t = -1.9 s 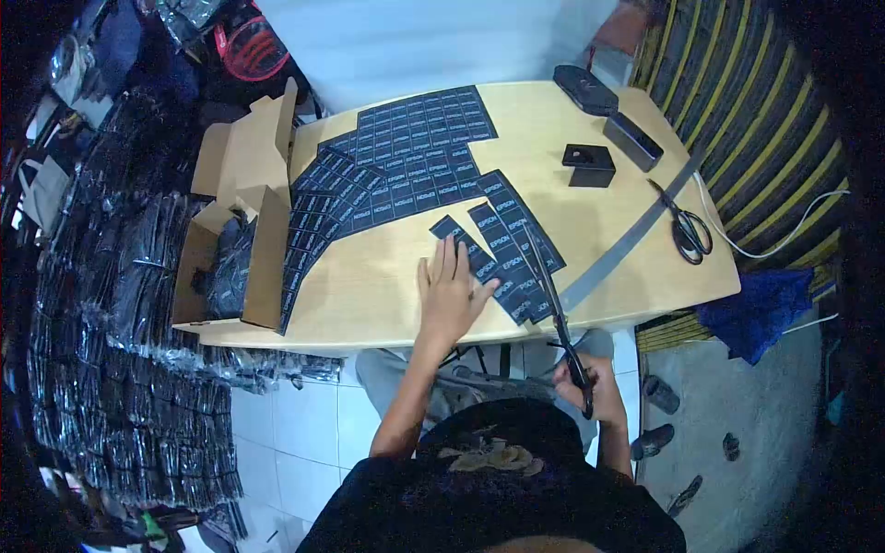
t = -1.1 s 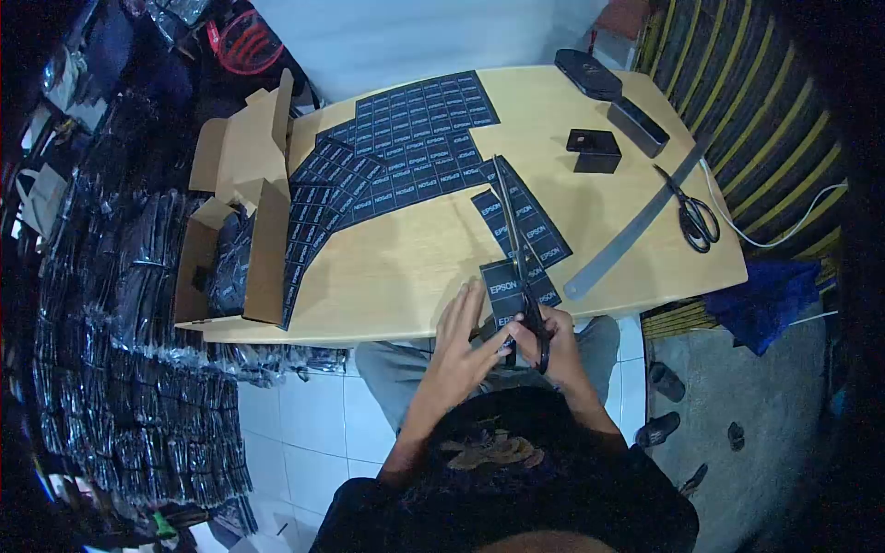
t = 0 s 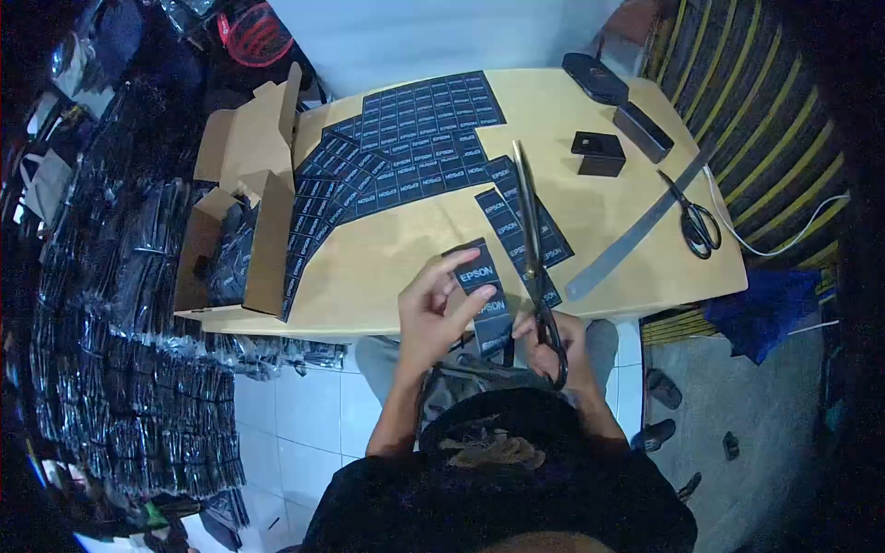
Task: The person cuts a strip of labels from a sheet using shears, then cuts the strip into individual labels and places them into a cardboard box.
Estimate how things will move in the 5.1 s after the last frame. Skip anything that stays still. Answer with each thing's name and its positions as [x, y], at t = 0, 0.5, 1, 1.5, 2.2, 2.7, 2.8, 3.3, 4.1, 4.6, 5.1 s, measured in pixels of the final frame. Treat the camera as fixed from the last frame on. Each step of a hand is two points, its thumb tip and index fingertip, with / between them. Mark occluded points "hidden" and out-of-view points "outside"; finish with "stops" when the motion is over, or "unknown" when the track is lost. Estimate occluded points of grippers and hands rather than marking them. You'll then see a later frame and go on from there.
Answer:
large black-handled shears: [535, 276] [561, 322] [555, 339] [558, 341] [557, 338] [562, 330] [562, 319] [534, 282] [516, 246] [556, 296] [556, 340]
black Epson label strip: [484, 297] [451, 267] [481, 335] [492, 324] [490, 321] [472, 307] [451, 298] [445, 298] [506, 306] [462, 303] [479, 325]
left hand: [489, 292]/[477, 254] [460, 293]/[446, 246] [479, 352]/[497, 298] [483, 348]/[501, 297] [482, 345]/[499, 295] [468, 326]/[479, 275] [454, 295]/[458, 254] [445, 288]/[404, 217] [502, 317]/[495, 281] [471, 308]/[452, 254] [478, 345]/[487, 284]
right hand: [523, 353]/[520, 337] [592, 408]/[585, 355] [613, 407]/[596, 368] [613, 408]/[592, 370] [608, 395]/[604, 371] [596, 376]/[607, 359] [596, 369]/[609, 354] [543, 357]/[547, 334] [507, 311]/[510, 309] [575, 387]/[557, 339] [601, 410]/[589, 370]

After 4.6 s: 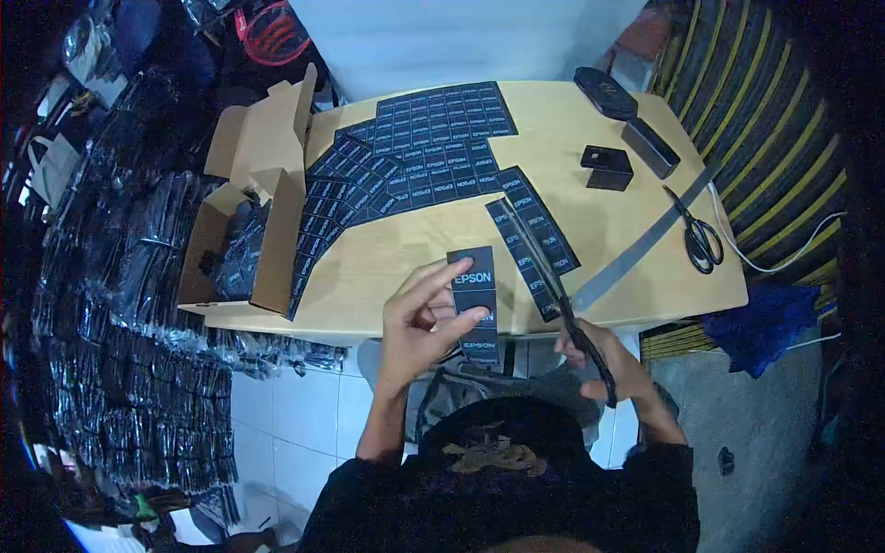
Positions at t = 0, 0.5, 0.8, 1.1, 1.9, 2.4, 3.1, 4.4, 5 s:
large black-handled shears: [564, 304] [562, 348] [557, 350] [558, 351] [559, 344] [562, 301] [551, 280] [553, 345] [553, 343]
black Epson label strip: [476, 307] [490, 329] [482, 352] [483, 351] [478, 342] [471, 308] [477, 302] [487, 335] [488, 331]
left hand: [483, 313]/[467, 259] [487, 349]/[499, 290] [491, 359]/[506, 297] [492, 357]/[508, 297] [485, 341]/[495, 280] [475, 311]/[437, 231] [488, 314]/[474, 268] [490, 354]/[505, 289] [492, 353]/[505, 287]
right hand: [581, 392]/[564, 346] [604, 416]/[593, 377] [603, 417]/[589, 382] [600, 411]/[593, 382] [595, 394]/[607, 378] [570, 374]/[571, 349] [561, 365]/[550, 344] [599, 403]/[593, 378] [600, 405]/[592, 378]

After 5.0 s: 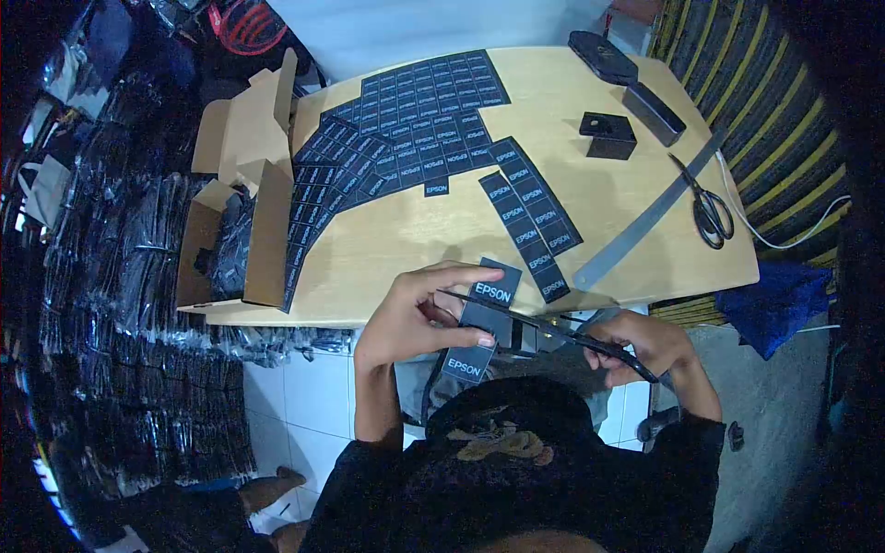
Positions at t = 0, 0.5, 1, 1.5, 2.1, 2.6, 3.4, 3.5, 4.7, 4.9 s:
large black-handled shears: [553, 329] [554, 328] [568, 308] [545, 303] [483, 250] [515, 251] [560, 327] [556, 331] [546, 328] [546, 327]
black Epson label strip: [480, 322] [477, 317] [388, 314] [332, 309] [409, 340] [397, 294] [413, 310] [442, 313] [474, 306] [475, 304]
single black Epson label: hidden hidden [432, 251] [372, 234] stops
left hand: [485, 345]/[496, 273] [482, 338]/[494, 268] [443, 297]/[433, 226] [389, 284]/[336, 225] [482, 310]/[449, 244] [460, 292]/[454, 262] [453, 325]/[456, 267] [467, 330]/[473, 273] [482, 334]/[493, 276] [482, 335]/[493, 273]
right hand: [603, 398]/[596, 366] [594, 380]/[605, 361] [603, 370]/[617, 359] [571, 365]/[571, 345] [482, 332]/[485, 312] [514, 334]/[511, 318] [616, 396]/[597, 364] [612, 399]/[594, 363] [594, 385]/[597, 364] [590, 383]/[598, 363]

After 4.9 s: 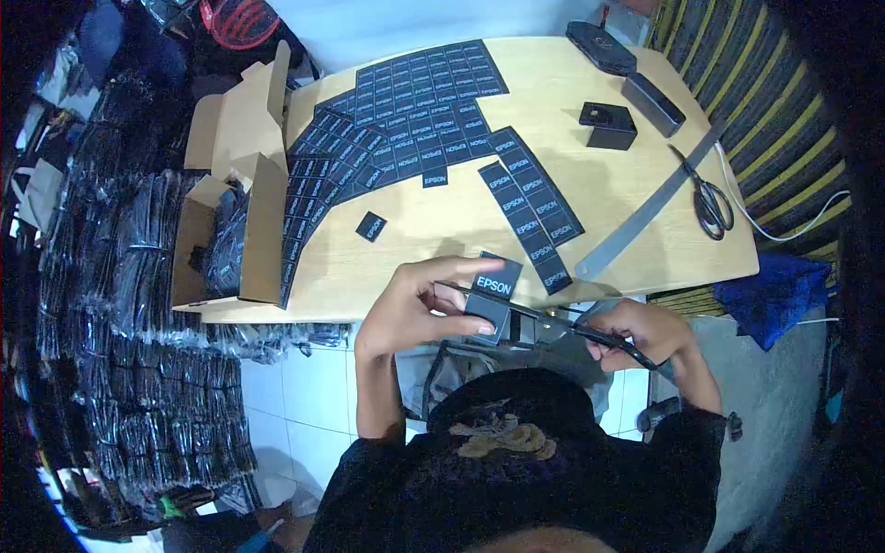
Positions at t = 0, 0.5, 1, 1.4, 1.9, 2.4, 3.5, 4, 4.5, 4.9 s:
large black-handled shears: [550, 319] [552, 319] [579, 306] [573, 303] [577, 304] [565, 318] [574, 325] [587, 305] [606, 307] [571, 297]
black Epson label strip: [491, 299] [489, 292] [387, 241] [357, 243] [357, 243] hidden hidden hidden hidden hidden
black Epson label strip: [526, 227] [526, 227] [526, 227] [526, 227] [526, 227] [526, 227] [526, 227] [526, 227] [522, 233] [500, 259]
single black Epson label: [366, 177] [366, 177] [366, 177] [368, 178] [384, 209] hidden hidden hidden hidden hidden
single black Epson label: [434, 177] [434, 177] [434, 177] [434, 177] [435, 178] [414, 218] hidden hidden hidden hidden
single black Epson label: hidden hidden [366, 209] [350, 225] [350, 225] hidden hidden hidden hidden hidden
left hand: [487, 329]/[497, 264] [486, 332]/[496, 260] [399, 251]/[380, 223] [410, 217]/[380, 188] [465, 210]/[433, 181] [416, 235]/[390, 208] [265, 223]/[261, 227] [326, 215]/[292, 178] [515, 226]/[497, 190] [500, 265]/[474, 214]
right hand: [596, 375]/[603, 355] [596, 369]/[605, 351] [618, 366]/[627, 352] [609, 362]/[619, 350] [608, 364]/[614, 356] [601, 375]/[603, 368] [592, 382]/[598, 379] [585, 369]/[592, 365] [586, 365]/[591, 360] [555, 365]/[562, 344]

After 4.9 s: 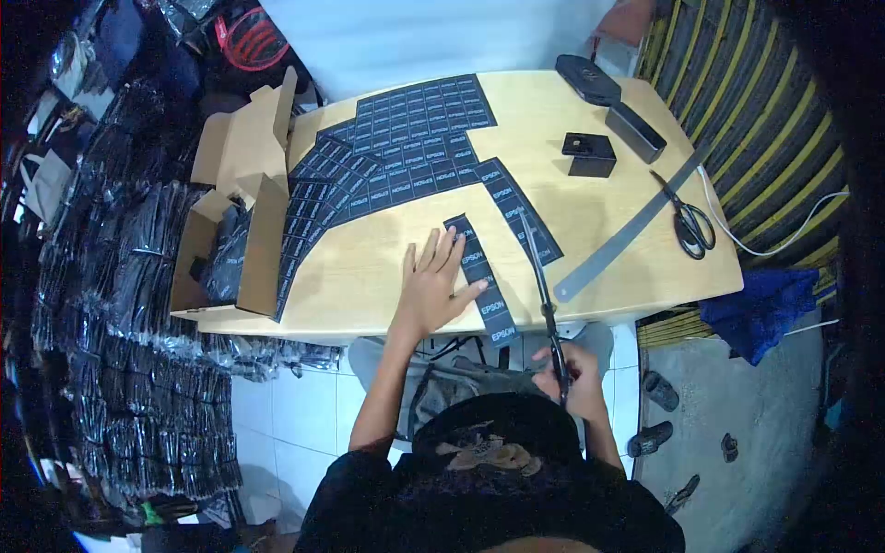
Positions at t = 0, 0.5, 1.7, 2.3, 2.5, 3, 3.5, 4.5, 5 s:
large black-handled shears: [548, 315] [531, 303] [517, 298] [515, 299] [514, 295] [538, 290] [513, 304] [556, 287] [574, 321]
black Epson label strip: [481, 281] [486, 294] [497, 312] [491, 310] [488, 309] [490, 285] [485, 282] [475, 275] [458, 269]
left hand: [481, 286]/[458, 238] [464, 247]/[450, 228] [492, 270]/[484, 251] [488, 271]/[482, 252] [487, 268]/[481, 249] [492, 278]/[486, 248] [486, 272]/[480, 249] [486, 287]/[471, 245] [471, 296]/[454, 246]
right hand: [533, 380]/[540, 360] [510, 372]/[522, 344] [509, 388]/[505, 334] [507, 378]/[517, 363] [506, 372]/[516, 365] [526, 370]/[522, 344] [521, 389]/[508, 357] [556, 375]/[532, 332] [605, 404]/[592, 357]

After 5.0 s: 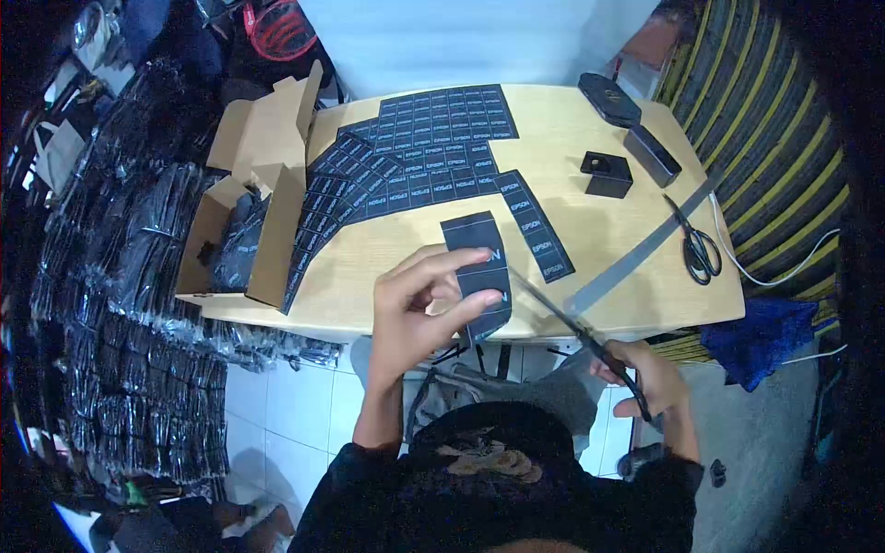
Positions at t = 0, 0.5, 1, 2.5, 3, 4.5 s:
large black-handled shears: [584, 336] [566, 352] [568, 356] [586, 339] [523, 277] [555, 348]
black Epson label strip: [480, 276] [494, 331] [497, 344] [453, 323] [513, 327] [465, 337]
left hand: [491, 304]/[480, 254] [495, 349]/[512, 296] [493, 362]/[513, 313] [470, 285]/[473, 236] [515, 324]/[495, 239] [478, 347]/[488, 278]
right hand: [608, 417]/[598, 371] [616, 423]/[609, 385] [615, 429]/[606, 390] [606, 394]/[620, 381] [510, 349]/[512, 330] [600, 418]/[595, 382]

